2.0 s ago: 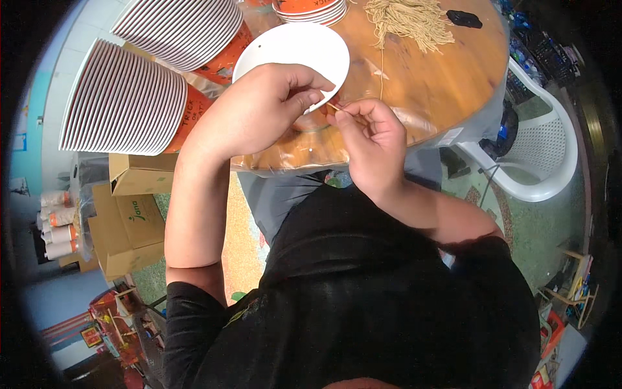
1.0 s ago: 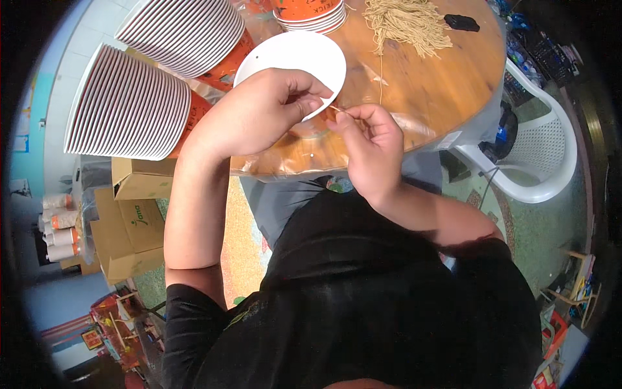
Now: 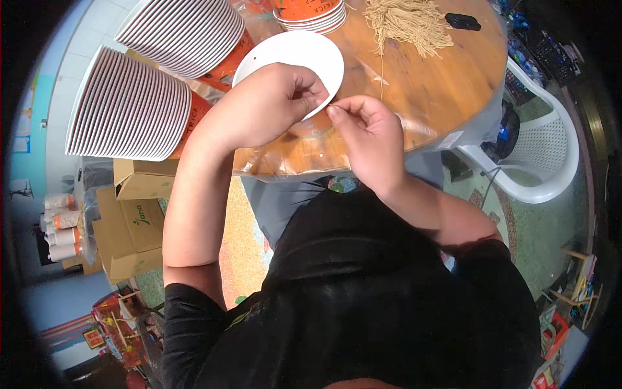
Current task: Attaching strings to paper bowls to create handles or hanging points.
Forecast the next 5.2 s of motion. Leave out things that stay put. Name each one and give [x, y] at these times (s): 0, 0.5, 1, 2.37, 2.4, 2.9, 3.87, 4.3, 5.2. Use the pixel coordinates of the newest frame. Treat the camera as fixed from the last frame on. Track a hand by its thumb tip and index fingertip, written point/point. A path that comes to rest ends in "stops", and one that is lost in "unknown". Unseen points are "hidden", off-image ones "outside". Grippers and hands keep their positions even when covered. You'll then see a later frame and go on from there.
orange paper bowl with white interior: [291, 77] [290, 76] [287, 76] [300, 78] [299, 78] [303, 74] [302, 75] [300, 73] [297, 75]
tan twine string: [381, 95] [381, 96] [382, 94] [330, 83] [329, 83] [338, 90] [333, 97] [337, 95] [336, 89]
left hand: [318, 99]/[315, 99] [309, 85]/[299, 80] [325, 98]/[323, 99] [329, 95]/[326, 92] [329, 96]/[326, 93] [326, 96]/[325, 97] [324, 95]/[319, 87] [332, 112]/[328, 101] [324, 126]/[326, 117]
right hand: [331, 108]/[332, 109] [323, 114]/[323, 114] [329, 115]/[328, 112] [338, 83]/[332, 72] [338, 84]/[330, 72] [337, 112]/[340, 96] [333, 101]/[334, 104] [336, 100]/[334, 104] [346, 68]/[345, 66]

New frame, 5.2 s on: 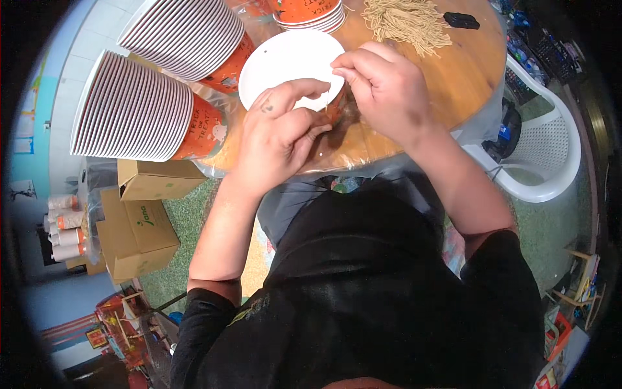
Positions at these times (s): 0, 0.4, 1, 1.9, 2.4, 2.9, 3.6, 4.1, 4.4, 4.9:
left hand: [322, 126]/[323, 117] [337, 91]/[325, 79] [333, 82]/[325, 76] [324, 87]/[326, 74] [327, 82]/[331, 85] [328, 76]/[328, 76] [318, 79]/[317, 75] [320, 76]/[317, 73] [319, 73]/[321, 71] [323, 71]/[319, 82]
right hand: [342, 69]/[340, 67] [340, 77]/[336, 70] [333, 114]/[335, 110] [334, 91]/[333, 92] [337, 90]/[339, 89] [331, 86]/[327, 70] [337, 86]/[325, 82] [334, 86]/[339, 80] [334, 84]/[346, 83] [352, 95]/[367, 100]

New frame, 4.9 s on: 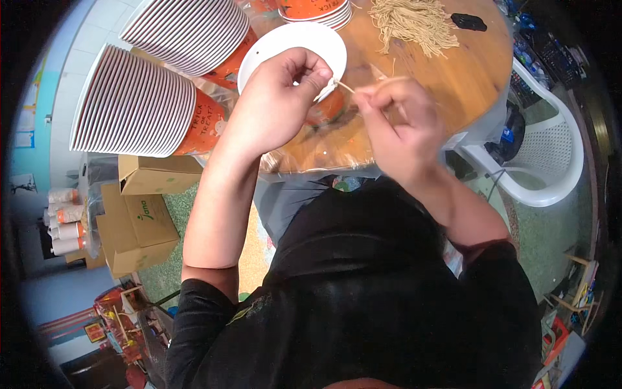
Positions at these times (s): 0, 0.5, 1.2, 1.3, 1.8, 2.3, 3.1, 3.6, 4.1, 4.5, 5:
orange paper bowl with white interior: [294, 70] [306, 67] [296, 78] [293, 88] [290, 91] [284, 84] [279, 82] [279, 82] [284, 80] stops
tan twine string: [352, 90] [363, 113] [358, 100] [361, 92] [345, 83] [340, 65] [320, 103] [309, 108] [337, 93] [335, 91] [347, 72]
left hand: [331, 69]/[326, 80] [340, 91]/[339, 78] [306, 126]/[300, 125] [293, 141]/[274, 144] [274, 125]/[251, 108] [248, 127]/[256, 101] [327, 137]/[320, 129] [322, 137]/[314, 133] [318, 88]/[321, 85] stops
right hand: [360, 94]/[375, 100] [370, 115]/[390, 113] [414, 81]/[412, 69] [435, 58]/[431, 43] [413, 52]/[404, 56] [411, 61]/[390, 62] [372, 113]/[372, 68] [330, 139]/[325, 130] [347, 94]/[350, 94] [340, 96]/[344, 96] [334, 96]/[338, 94]

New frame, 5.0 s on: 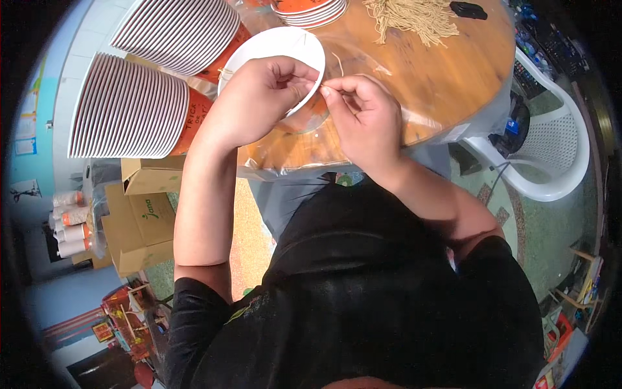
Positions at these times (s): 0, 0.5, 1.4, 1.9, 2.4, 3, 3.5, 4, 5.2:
tan twine string: [338, 64] [331, 52] [315, 67] [322, 71] [322, 74] [325, 74] [331, 79] [309, 59] [329, 57]
left hand: [312, 84]/[317, 79] [311, 80]/[304, 83] [312, 69]/[303, 65] [315, 79]/[320, 66] [316, 76]/[309, 73] [321, 67]/[324, 71] [312, 63]/[304, 47] [297, 49]/[295, 38] [325, 70]/[325, 42]
right hand: [326, 90]/[330, 88] [344, 42]/[351, 34] [319, 74]/[325, 63] [332, 65]/[345, 59] [331, 78]/[338, 67] [325, 85]/[332, 76] [343, 87]/[342, 93] [331, 61]/[325, 51] [347, 55]/[335, 57]

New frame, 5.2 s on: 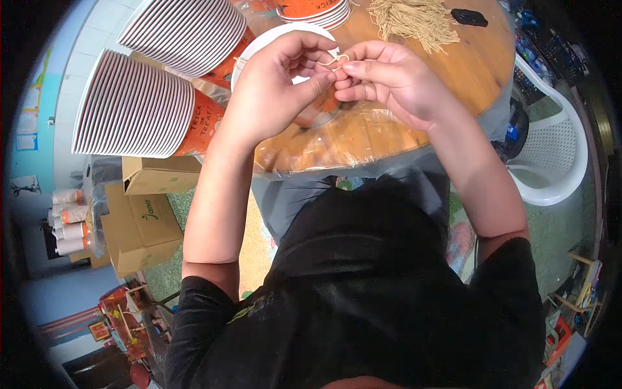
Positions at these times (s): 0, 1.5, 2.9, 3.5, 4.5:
orange paper bowl with white interior: [290, 74] [285, 74] [326, 74] outside outside
tan twine string: [333, 62] [333, 74] [254, 85] hidden hidden
left hand: [330, 75]/[330, 47] [329, 70]/[336, 65] [283, 102]/[266, 89] [284, 7]/outside [336, 86]/[333, 80]
right hand: [351, 61]/[339, 63] [341, 80]/[345, 74] [351, 140]/[387, 49] outside outside

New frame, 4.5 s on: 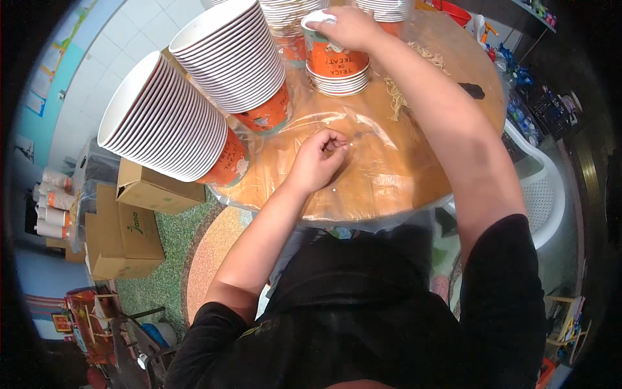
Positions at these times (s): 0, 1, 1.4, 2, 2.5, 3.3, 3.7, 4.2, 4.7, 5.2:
orange paper bowl with white interior: [216, 28] [201, 33] [200, 31] [358, 120] [336, 139] [319, 129] stops
tan twine string: hidden hidden hidden hidden hidden hidden [391, 112] [390, 132] [383, 155] [388, 175]
left hand: [347, 148]/[344, 142] [348, 147]/[346, 143] [351, 147]/[349, 144] [317, 135]/[295, 105] [328, 183]/[323, 167] [310, 172]/[315, 156] [315, 174]/[321, 156] [336, 193]/[334, 174] [352, 201]/[353, 183] [341, 200]/[332, 199]
right hand: [308, 27]/[322, 18] [201, 25]/[209, 24] unknown

